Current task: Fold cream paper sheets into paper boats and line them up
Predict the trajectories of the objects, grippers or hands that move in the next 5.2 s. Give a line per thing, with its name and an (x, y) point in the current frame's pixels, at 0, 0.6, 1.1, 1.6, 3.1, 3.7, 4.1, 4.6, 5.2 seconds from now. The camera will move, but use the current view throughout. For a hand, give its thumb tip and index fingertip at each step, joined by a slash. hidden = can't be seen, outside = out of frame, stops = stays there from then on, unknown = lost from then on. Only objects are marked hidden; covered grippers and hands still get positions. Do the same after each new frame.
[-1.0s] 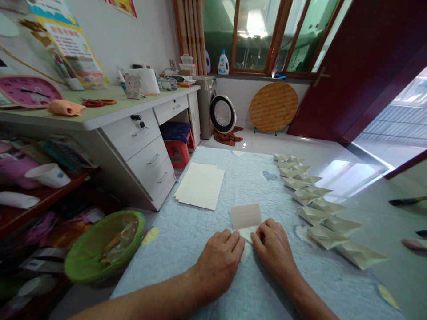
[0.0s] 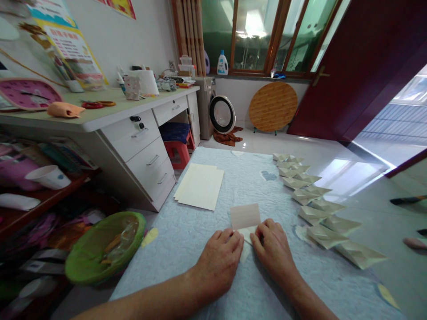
folded cream paper sheet: (246, 225) (244, 224) (244, 224) (246, 226) (253, 230) stops
left hand: (237, 255)/(245, 240) (236, 252)/(241, 243) (238, 252)/(239, 242) (238, 253)/(239, 240) (246, 258)/(247, 231) (245, 251)/(251, 243) (249, 243)/(253, 235) (253, 244)/(254, 228) (246, 235)/(253, 228)
right hand: (255, 233)/(256, 240) (246, 245)/(242, 245) (248, 253)/(239, 241) (263, 256)/(254, 257) (257, 234)/(254, 222) (262, 221)/(263, 206) (260, 219)/(260, 210) (261, 220)/(259, 217) (258, 223)/(251, 225)

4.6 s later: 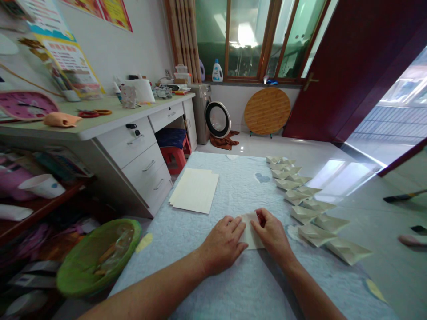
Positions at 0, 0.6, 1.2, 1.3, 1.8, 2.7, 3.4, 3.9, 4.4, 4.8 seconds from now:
folded cream paper sheet: (248, 232) (245, 233) (241, 232) (241, 232) (241, 233) (240, 234) (238, 227) (239, 228) (244, 236) (246, 237)
left hand: (246, 245)/(247, 229) (239, 236)/(247, 229) (240, 235)/(243, 236) (239, 235)/(241, 236) (238, 237)/(238, 239) (240, 240)/(238, 242) (240, 247)/(242, 246) stops
right hand: (254, 221)/(253, 218) (251, 224)/(244, 226) (248, 229)/(241, 234) (247, 230)/(241, 235) (245, 232)/(241, 234) (243, 233)/(241, 236) (242, 238)/(238, 234) (246, 240)/(239, 235) (257, 255)/(245, 241) (269, 269)/(255, 252)

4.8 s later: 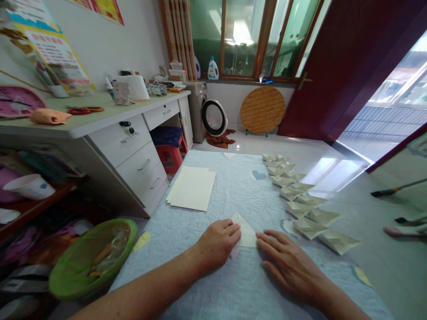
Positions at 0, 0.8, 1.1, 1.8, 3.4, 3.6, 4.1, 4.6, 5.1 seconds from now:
folded cream paper sheet: (244, 232) (238, 224) (236, 223) (244, 232) (241, 230) (239, 230) stops
right hand: (265, 261)/(252, 246) (246, 248)/(239, 227) (239, 243)/(234, 222) (270, 272)/(256, 246) (251, 240)/(244, 239) (246, 237)/(244, 243) (249, 232)/(249, 240) (252, 228)/(253, 237) (252, 228)/(256, 236)

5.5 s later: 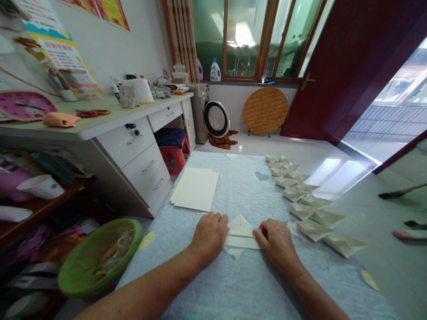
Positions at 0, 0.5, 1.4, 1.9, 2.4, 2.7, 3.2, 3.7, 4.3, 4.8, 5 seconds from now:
folded cream paper sheet: (240, 233) (242, 231) (238, 232) (239, 233) (240, 232) (243, 230) (242, 229) (241, 224) (242, 226) stops
left hand: (227, 227)/(226, 226) (234, 243)/(236, 239) (214, 248)/(220, 240) (210, 249)/(222, 237) (218, 245)/(220, 246) (236, 242)/(240, 214) (238, 239)/(241, 208) (241, 231)/(233, 198) (237, 233)/(240, 225) (235, 228)/(238, 229) (237, 230)/(238, 232)
right hand: (255, 229)/(259, 237) (252, 238)/(250, 243) (245, 254)/(242, 244) (262, 244)/(260, 250) (261, 235)/(262, 236) (255, 237)/(253, 232) (258, 233)/(256, 236) (254, 223)/(256, 225) (249, 225)/(253, 228) (249, 228)/(247, 228) (248, 228)/(246, 231)

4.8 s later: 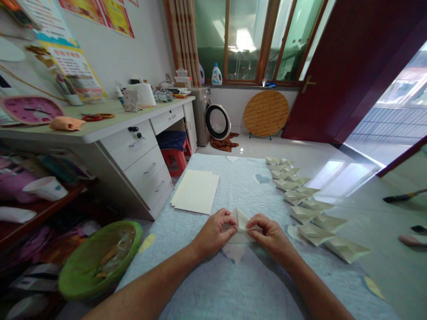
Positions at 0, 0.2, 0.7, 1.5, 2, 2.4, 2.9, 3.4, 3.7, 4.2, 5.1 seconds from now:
folded cream paper sheet: (241, 229) (241, 231) (243, 232) (248, 226) (255, 225) (242, 230) stops
left hand: (235, 231)/(238, 233) (237, 233)/(238, 236) (239, 232)/(234, 228) (243, 226)/(239, 221) (239, 234)/(240, 213) (238, 240)/(236, 243) (230, 244)/(233, 244) (233, 239)/(231, 241) (233, 234)/(230, 240) (232, 234)/(230, 240) (228, 230)/(225, 235)
right hand: (249, 231)/(247, 232) (248, 232)/(246, 235) (249, 224)/(253, 215) (244, 230)/(241, 226) (261, 225)/(257, 227) (253, 234)/(245, 235) (262, 238)/(253, 240) (257, 233)/(255, 240) (259, 231)/(258, 238) (264, 230)/(263, 237) (259, 228)/(260, 234)

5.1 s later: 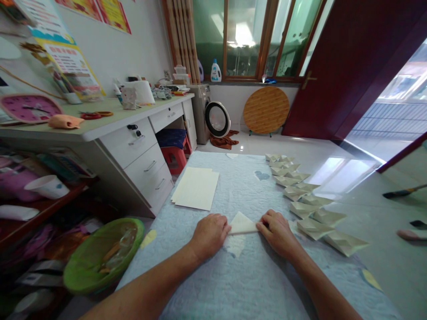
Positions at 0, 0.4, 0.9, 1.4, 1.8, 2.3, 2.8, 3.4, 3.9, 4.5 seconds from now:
left hand: (228, 226)/(225, 231) (228, 228)/(225, 231) (228, 228)/(225, 230) (239, 240)/(245, 233) (240, 242)/(245, 234) (233, 243)/(233, 241) (226, 244)/(225, 246) (221, 244)/(221, 248) (234, 241)/(237, 239) (234, 231)/(233, 232)
right hand: (258, 223)/(260, 230) (258, 223)/(260, 230) (258, 223)/(260, 230) (260, 223)/(261, 229) (262, 224)/(258, 224) (245, 229)/(244, 229) (251, 228)/(249, 211) (269, 228)/(257, 208) (257, 225)/(255, 219) (245, 232)/(246, 232)

